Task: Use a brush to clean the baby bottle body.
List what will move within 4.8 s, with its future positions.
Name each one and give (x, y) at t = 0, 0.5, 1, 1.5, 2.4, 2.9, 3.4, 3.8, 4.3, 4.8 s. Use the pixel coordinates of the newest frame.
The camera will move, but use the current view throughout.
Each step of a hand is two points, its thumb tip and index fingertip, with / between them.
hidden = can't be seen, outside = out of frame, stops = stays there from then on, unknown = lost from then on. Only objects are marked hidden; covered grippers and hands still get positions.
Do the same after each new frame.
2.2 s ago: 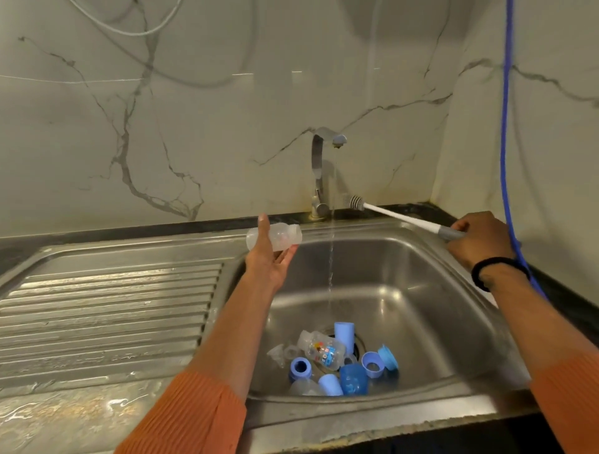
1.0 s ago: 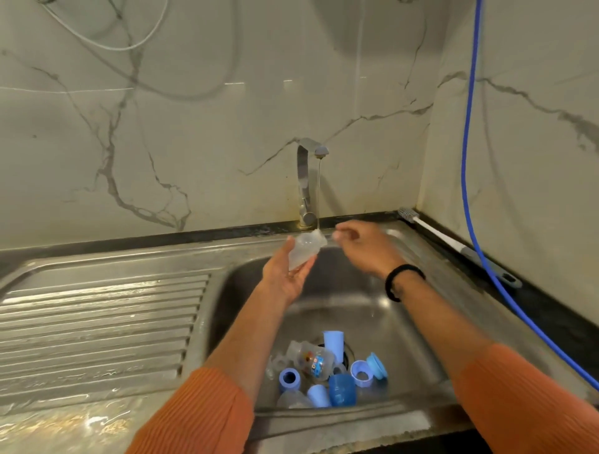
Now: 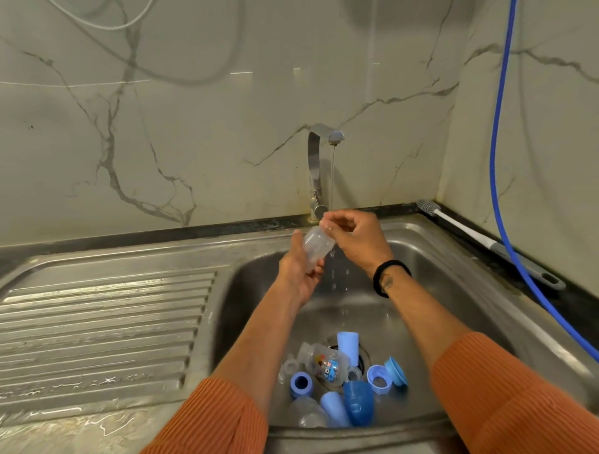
plain clear baby bottle: (316, 244) (323, 232) (333, 227) (318, 236) (332, 233) (340, 239) (314, 237) (324, 237) (328, 233) (327, 243)
left hand: (302, 231)/(317, 247) (320, 227)/(299, 215) (331, 228)/(323, 208) (306, 247)/(292, 234) (332, 213)/(321, 223) (347, 211)/(346, 219) (290, 236)/(307, 251) (315, 254)/(320, 256) (326, 234)/(314, 224) (321, 235)/(304, 227)
right hand: (324, 222)/(324, 215) (340, 236)/(337, 221) (319, 238)/(329, 225) (321, 234)/(336, 211) (313, 247)/(332, 222) (326, 251)/(341, 234) (317, 224)/(330, 216) (317, 242)/(327, 218) (332, 220)/(346, 220) (314, 264)/(324, 235)

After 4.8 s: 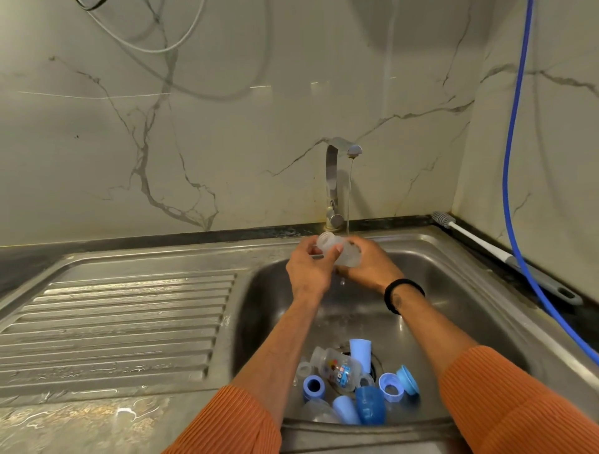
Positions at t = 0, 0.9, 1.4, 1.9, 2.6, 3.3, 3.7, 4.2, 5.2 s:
plain clear baby bottle: (343, 251) (346, 262) (350, 251) (364, 287) (363, 272) (362, 309) (348, 296) (356, 272) (372, 321)
left hand: (337, 243)/(320, 235) (334, 246)/(334, 239) (309, 232)/(321, 238) (341, 301)/(345, 287) (337, 299)/(334, 271) (358, 292)/(347, 275) (330, 281)/(315, 276) (366, 248)/(349, 239) (316, 296)/(310, 274)
right hand: (329, 270)/(339, 243) (330, 272)/(346, 245) (334, 256)/(360, 230) (352, 298)/(360, 262) (351, 289)/(362, 257) (353, 330)/(352, 293) (335, 318)/(328, 277) (348, 277)/(362, 251) (365, 337)/(376, 311)

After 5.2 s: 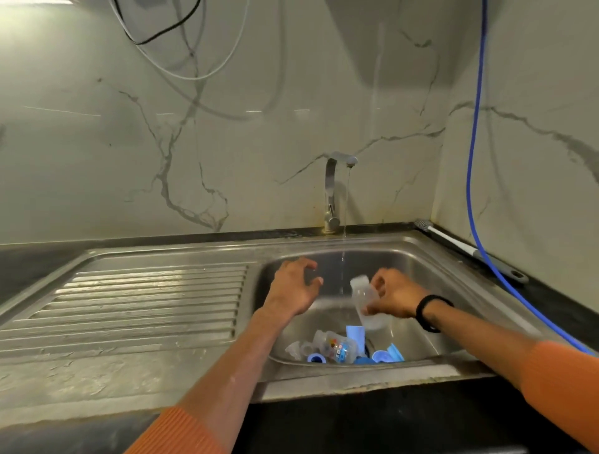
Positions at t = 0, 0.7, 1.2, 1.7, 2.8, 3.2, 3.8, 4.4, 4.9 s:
plain clear baby bottle: (366, 301) (351, 299) (321, 264) (246, 237) (137, 246) stops
clear baby bottle with colorful print: (337, 347) (337, 347) (337, 347) (337, 347) (337, 347) (337, 347) (337, 347) (340, 336) (347, 245)
left hand: (321, 276)/(315, 260) (326, 291)/(327, 274) (320, 276)/(308, 253) (239, 243)/(226, 230) (107, 266)/(114, 254) (124, 259)/(127, 248) (318, 298)/(316, 291) (319, 299)/(314, 292) (340, 256)/(332, 240)
right hand: (361, 312)/(369, 292) (355, 308)/(346, 282) (307, 268)/(321, 240) (246, 234)/(259, 228) (131, 247)/(140, 221) (160, 241)/(167, 214) (340, 321)/(342, 311) (324, 332)/(333, 316) (352, 238)/(344, 244)

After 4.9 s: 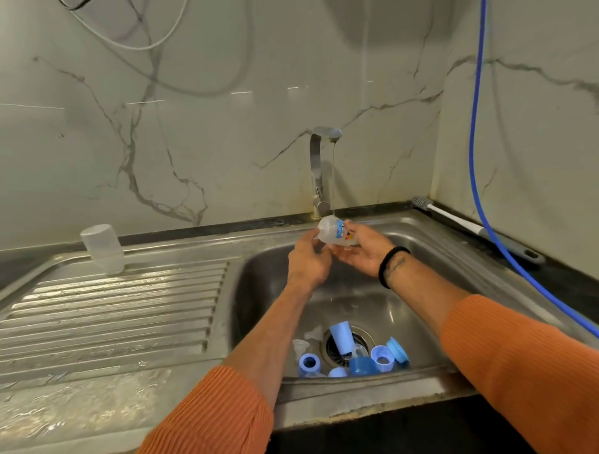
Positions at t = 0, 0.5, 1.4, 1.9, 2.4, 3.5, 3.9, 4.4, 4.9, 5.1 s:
white and grey bottle brush: (474, 228) (474, 228) (474, 228) (474, 228) (474, 228) (432, 223) (400, 255) (380, 264) stops
clear baby bottle with colorful print: (338, 231) (330, 234) (320, 225) (321, 227) (332, 218) (301, 234) (281, 251) (269, 250) (279, 247) (280, 248)
left hand: (330, 245)/(320, 228) (334, 221)/(314, 222) (307, 230)/(329, 244) (307, 230)/(319, 239) (323, 221)/(335, 228) (286, 221)/(279, 227) (277, 230)/(276, 247) (268, 230)/(261, 247) (281, 230)/(266, 244) (284, 229)/(269, 243)
right hand: (343, 223)/(335, 230) (335, 223)/(334, 237) (318, 212)/(320, 216) (321, 216)/(335, 191) (331, 195)/(348, 181) (424, 221)/(421, 223) (397, 257)/(399, 258) (379, 268)/(379, 265) (366, 273)/(366, 266) (362, 272)/(361, 269)

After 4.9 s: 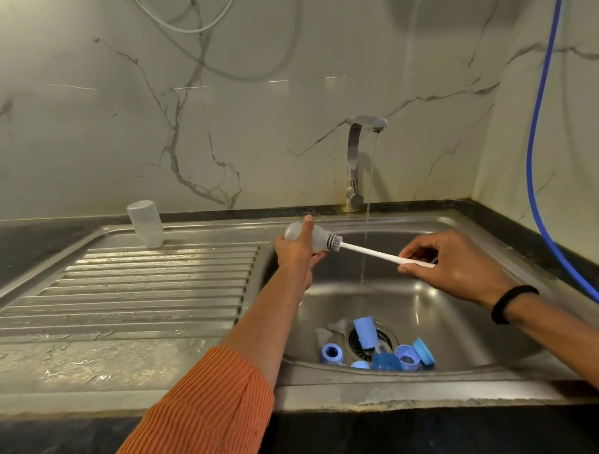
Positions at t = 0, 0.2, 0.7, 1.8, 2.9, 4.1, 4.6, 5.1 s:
white and grey bottle brush: (416, 264) (416, 265) (397, 272) (387, 252) (398, 225) (393, 230) (380, 229) (384, 223)
clear baby bottle with colorful print: (309, 236) (311, 237) (332, 233) (307, 225) (296, 208) (291, 205) (301, 213) (295, 211)
left hand: (314, 219)/(298, 231) (318, 218)/(300, 231) (336, 219)/(321, 228) (309, 212)/(294, 219) (300, 196)/(283, 202) (295, 194)/(280, 199) (299, 199)/(291, 206) (297, 198)/(281, 207)
right hand: (399, 269)/(400, 262) (395, 268)/(394, 264) (384, 265)/(382, 268) (405, 257)/(394, 255) (434, 223)/(430, 228) (432, 221)/(420, 245) (406, 256)/(393, 223) (408, 242)/(393, 221)

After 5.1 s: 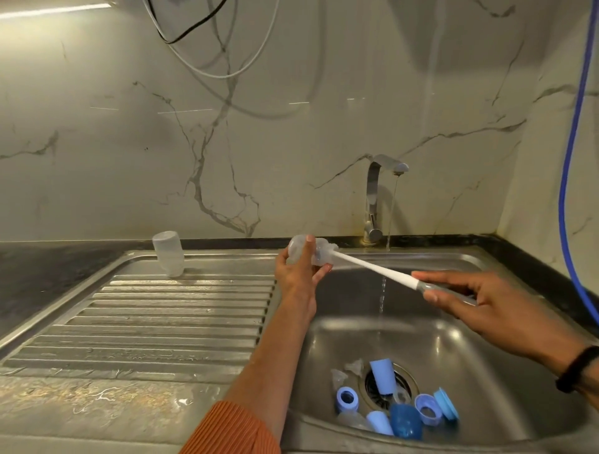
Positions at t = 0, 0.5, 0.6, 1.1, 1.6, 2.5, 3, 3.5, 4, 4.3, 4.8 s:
white and grey bottle brush: (405, 280) (416, 313) (413, 307) (431, 273) (438, 298) (435, 299) (417, 304) (412, 295) (405, 314) (405, 312) (417, 313)
clear baby bottle with colorful print: (313, 250) (330, 258) (342, 267) (326, 264) (331, 254) (326, 251) (316, 261) (334, 259) (311, 264) (312, 262) (329, 259)
left hand: (315, 238)/(299, 244) (340, 247)/(321, 246) (353, 253)/(334, 251) (324, 248)/(326, 262) (333, 233)/(313, 238) (340, 235)/(307, 232) (314, 238)/(298, 254) (334, 239)/(310, 249) (301, 249)/(311, 265) (302, 247)/(315, 262) (320, 244)/(333, 260)
right hand: (430, 296)/(414, 272) (424, 314)/(416, 308) (416, 308)/(401, 286) (445, 291)/(412, 264) (430, 295)/(411, 279) (431, 296)/(413, 279) (410, 303)/(395, 276) (401, 292)/(393, 267) (394, 309)/(382, 285) (398, 310)/(386, 288) (409, 307)/(396, 290)

